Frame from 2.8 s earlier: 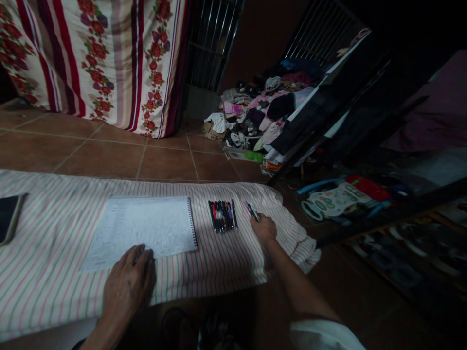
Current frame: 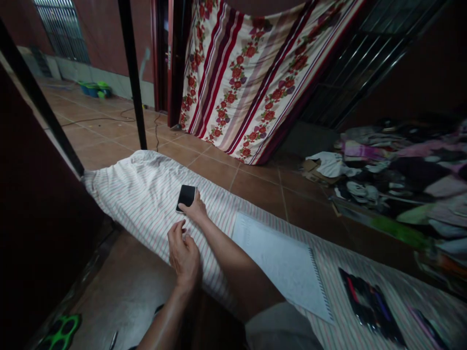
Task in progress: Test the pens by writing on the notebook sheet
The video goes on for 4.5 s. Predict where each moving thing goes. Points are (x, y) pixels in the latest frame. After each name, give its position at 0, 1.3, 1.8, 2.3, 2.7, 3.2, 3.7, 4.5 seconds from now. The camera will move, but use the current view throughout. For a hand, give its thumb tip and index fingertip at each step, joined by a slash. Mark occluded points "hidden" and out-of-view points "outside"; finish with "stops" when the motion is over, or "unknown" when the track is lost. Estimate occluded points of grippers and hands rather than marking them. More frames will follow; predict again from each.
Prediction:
smartphone in a pale case: (187, 198) (194, 200) (223, 226) outside outside hidden hidden hidden
left hand: (185, 236)/(186, 220) (190, 233)/(191, 223) (227, 238)/(227, 228) outside unknown
right hand: (180, 205)/(198, 190) (184, 205)/(204, 193) (238, 247)/(249, 225) unknown

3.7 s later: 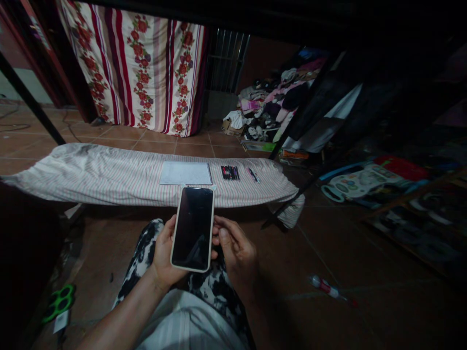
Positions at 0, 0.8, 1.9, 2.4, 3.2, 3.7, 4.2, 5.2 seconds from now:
left hand: (182, 215)/(208, 221) (174, 215)/(202, 214) (181, 216)/(201, 215) (176, 216)/(201, 216) (179, 217)/(200, 216) stops

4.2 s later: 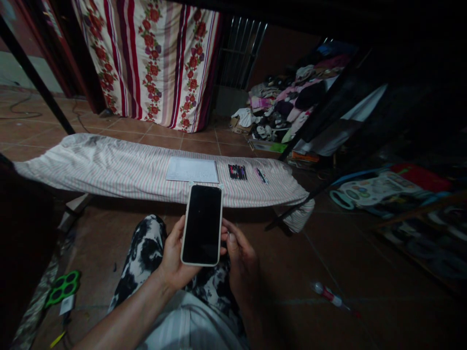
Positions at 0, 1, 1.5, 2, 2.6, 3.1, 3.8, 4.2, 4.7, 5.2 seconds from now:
smartphone in a pale case: (202, 225) (202, 225) (202, 225) (199, 224) (195, 224) (194, 225) (192, 226) (191, 224) (188, 219) (189, 215)
left hand: (190, 218)/(214, 219) (189, 218)/(214, 222) (189, 217)/(216, 223) (185, 219)/(211, 221) (181, 217)/(205, 217) (181, 218)/(205, 218) (178, 218)/(207, 221) (176, 216)/(205, 217) (174, 212)/(203, 211) (173, 208)/(199, 205)

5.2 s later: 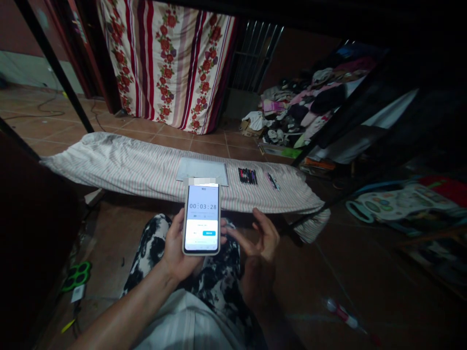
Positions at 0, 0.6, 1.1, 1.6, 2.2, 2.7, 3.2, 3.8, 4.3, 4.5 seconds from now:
smartphone in a pale case: (202, 218) (204, 217) (204, 217) (204, 216) (204, 215) (204, 216) (203, 217) (204, 224) (207, 228) (207, 228)
left hand: (187, 209)/(212, 208) (189, 208)/(214, 207) (190, 208)/(215, 207) (190, 208)/(214, 206) (189, 208)/(214, 205) (190, 208)/(215, 206) (189, 209)/(213, 205) (189, 213)/(220, 215) (190, 216)/(224, 217) (190, 217)/(223, 217)
right hand: (253, 258)/(227, 229) (232, 267)/(216, 236) (235, 263)/(220, 234) (235, 268)/(218, 236) (232, 269)/(216, 236) (227, 265)/(213, 234) (244, 260)/(228, 228) (252, 255)/(230, 220) (254, 248)/(228, 213) (252, 246)/(226, 212)

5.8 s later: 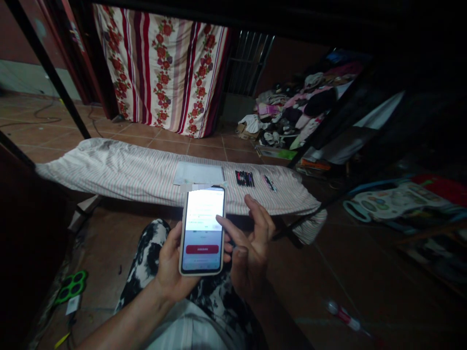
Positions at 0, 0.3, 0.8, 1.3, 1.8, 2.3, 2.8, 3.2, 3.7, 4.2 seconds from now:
right hand: (240, 250)/(217, 220) (240, 241)/(218, 213) (249, 241)/(224, 210) (245, 246)/(220, 216) (244, 247)/(220, 217) (244, 247)/(219, 217) (245, 249)/(219, 217) (244, 247)/(219, 217) (240, 245)/(216, 218) (241, 233)/(219, 207)

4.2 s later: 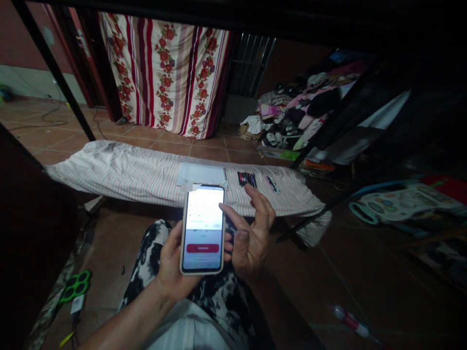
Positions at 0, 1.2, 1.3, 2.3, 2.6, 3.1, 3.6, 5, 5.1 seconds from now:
right hand: (242, 233)/(220, 207) (246, 248)/(220, 219) (246, 248)/(220, 218) (240, 234)/(219, 210) (243, 235)/(222, 206) (244, 240)/(220, 211) (246, 252)/(218, 219) (245, 239)/(221, 210) (246, 240)/(222, 211)

